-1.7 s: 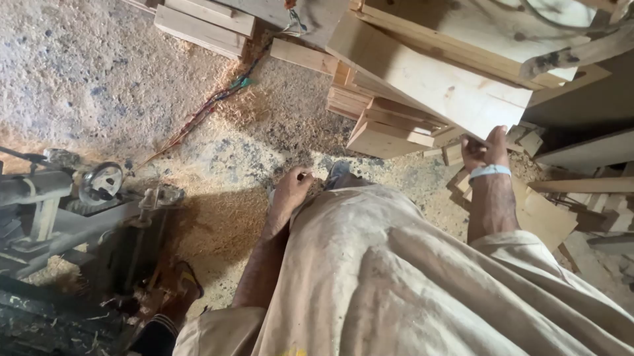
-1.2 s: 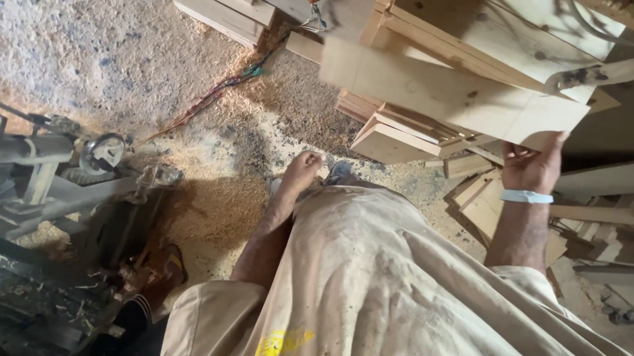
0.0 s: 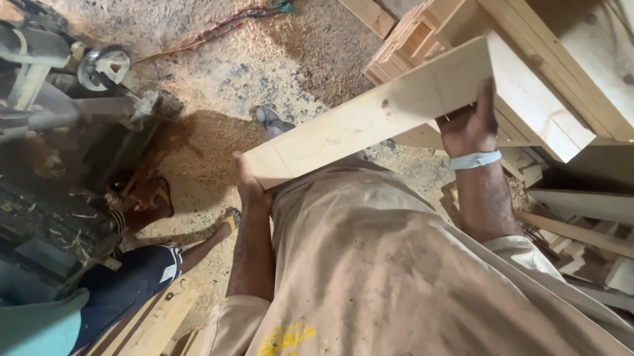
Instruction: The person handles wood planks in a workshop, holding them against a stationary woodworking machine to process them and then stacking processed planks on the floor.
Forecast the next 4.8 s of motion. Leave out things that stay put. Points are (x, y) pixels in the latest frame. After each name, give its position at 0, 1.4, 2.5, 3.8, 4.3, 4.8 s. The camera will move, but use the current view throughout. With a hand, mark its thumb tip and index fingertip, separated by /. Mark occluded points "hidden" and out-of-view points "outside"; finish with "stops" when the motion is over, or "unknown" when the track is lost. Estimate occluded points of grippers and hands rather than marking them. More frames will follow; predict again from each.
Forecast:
narrow pale wooden plank with pencil marks: (371, 117) (314, 14) outside (159, 74) (145, 130) (126, 121)
left hand: (234, 156)/(259, 145) (235, 185)/(232, 153) (317, 77)/(285, 87) (269, 180)/(254, 155) (278, 190)/(261, 173) (260, 187)/(241, 177)
right hand: (492, 80)/(464, 65) outside outside (106, 39)/(105, 45) (132, 129)/(97, 106) (124, 129)/(71, 82)

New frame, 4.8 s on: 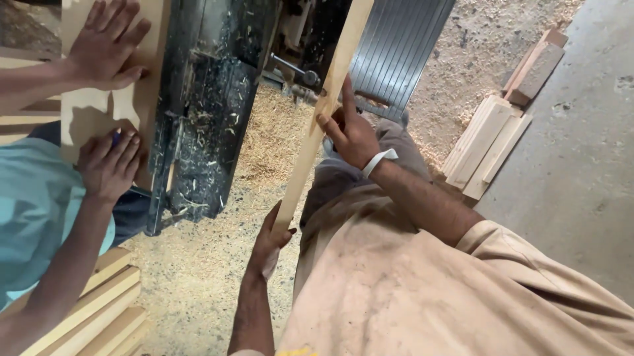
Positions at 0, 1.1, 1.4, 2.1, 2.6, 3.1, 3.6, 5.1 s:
narrow pale wooden plank with pencil marks: (323, 111) (323, 101) (323, 99) (322, 95) (329, 77) (322, 63) (296, 74) (337, 6)
left hand: (291, 235)/(283, 203) (292, 224)/(281, 200) (293, 220)/(284, 202) (293, 213)/(284, 198) (290, 217)/(273, 198) (238, 208)/(210, 197) outside (259, 91)/(176, 93)
right hand: (323, 119)/(353, 74) (324, 106)/(351, 63) (317, 115)/(350, 69) (316, 113)/(347, 73) (326, 98)/(356, 58) (305, 128)/(315, 50) (311, 81)/(314, 18) (330, 26)/outside

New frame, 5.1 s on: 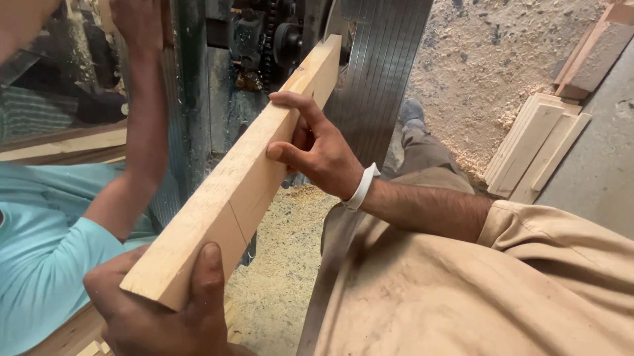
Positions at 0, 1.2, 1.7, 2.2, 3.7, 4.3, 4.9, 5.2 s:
narrow pale wooden plank with pencil marks: (275, 133) (282, 136) (294, 181) (320, 188) (307, 174) (310, 179) (314, 167) (311, 149)
left hand: (208, 241)/(146, 257) (221, 257)/(176, 263) (256, 317)/(229, 307) (275, 269)/(290, 261) (302, 274)/(292, 255) (299, 278)/(286, 261) (305, 266)/(292, 251) (303, 257)/(295, 243)
right hand: (272, 152)/(274, 98) (273, 163)/(274, 109) (284, 235)/(283, 179) (329, 183)/(336, 171) (299, 175)/(314, 171) (298, 177)/(306, 162) (302, 166)/(315, 164) (298, 181)/(312, 171)

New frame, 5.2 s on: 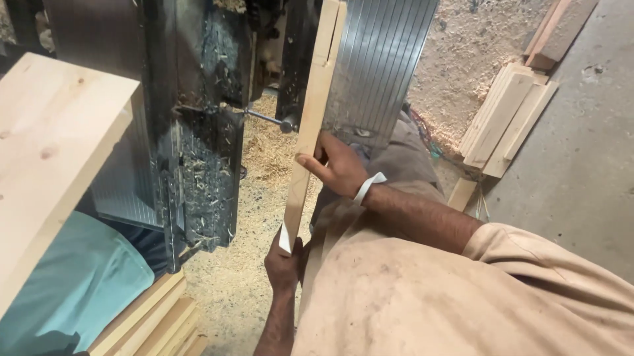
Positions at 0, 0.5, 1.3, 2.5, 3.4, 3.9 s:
narrow pale wooden plank with pencil marks: (310, 124) (312, 121) (308, 137) (309, 107) (308, 96) (307, 101)
left hand: (299, 241)/(289, 227) (305, 237)/(293, 226) (288, 275)/(258, 268) (259, 260)/(230, 215) (251, 227)/(180, 210) (255, 226)/(187, 203)
right hand: (300, 159)/(314, 148) (302, 154)/(320, 150) (308, 154)/(324, 141) (328, 102)/(324, 101) (331, 81)/(321, 83) (332, 84)/(322, 88)

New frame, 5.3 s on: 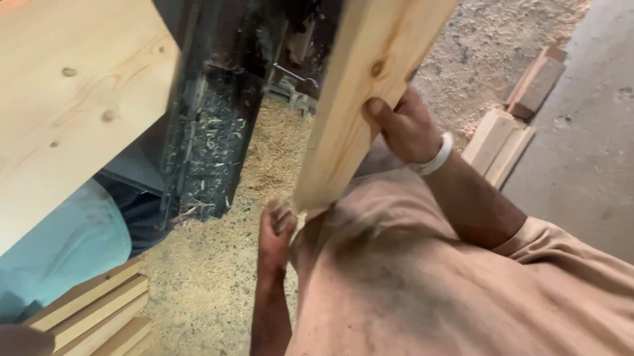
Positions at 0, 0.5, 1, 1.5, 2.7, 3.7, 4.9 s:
narrow pale wooden plank with pencil marks: (365, 84) (352, 104) (342, 105) (341, 113) (330, 107) (341, 88) (348, 22)
left hand: (286, 214)/(273, 198) (253, 211)/(247, 160) (299, 196)/(283, 169) (304, 220)/(287, 196) (302, 218)/(287, 203) (304, 216)/(285, 205) (246, 132)/(210, 108)
right hand: (374, 106)/(357, 88) (338, 133)/(322, 109) (333, 129)/(319, 106) (344, 106)/(358, 106) (331, 103)/(339, 104) (344, 83)/(348, 88) (366, 21)/(352, 37)

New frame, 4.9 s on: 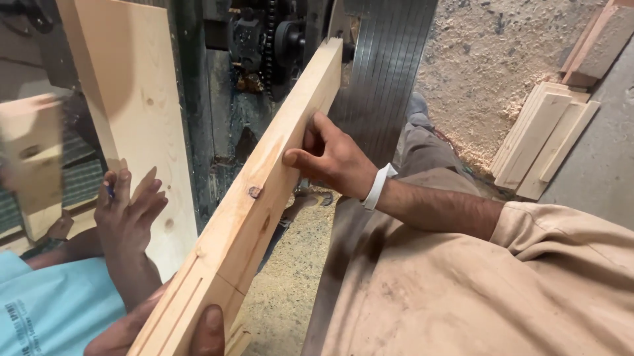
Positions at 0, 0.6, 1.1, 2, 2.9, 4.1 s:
narrow pale wooden plank with pencil marks: (280, 148) (277, 141) (273, 140) (294, 153) (324, 163) (313, 175)
left hand: (199, 289)/(171, 271) (197, 277)/(163, 256) (196, 268)/(130, 266) (274, 283)/(247, 264) (299, 256)/(314, 247) (314, 270)/(302, 255)
right hand: (288, 158)/(299, 140) (287, 142)/(302, 135) (286, 136)/(298, 131) (298, 162)/(317, 143) (320, 172)/(332, 167) (306, 179)/(323, 166)

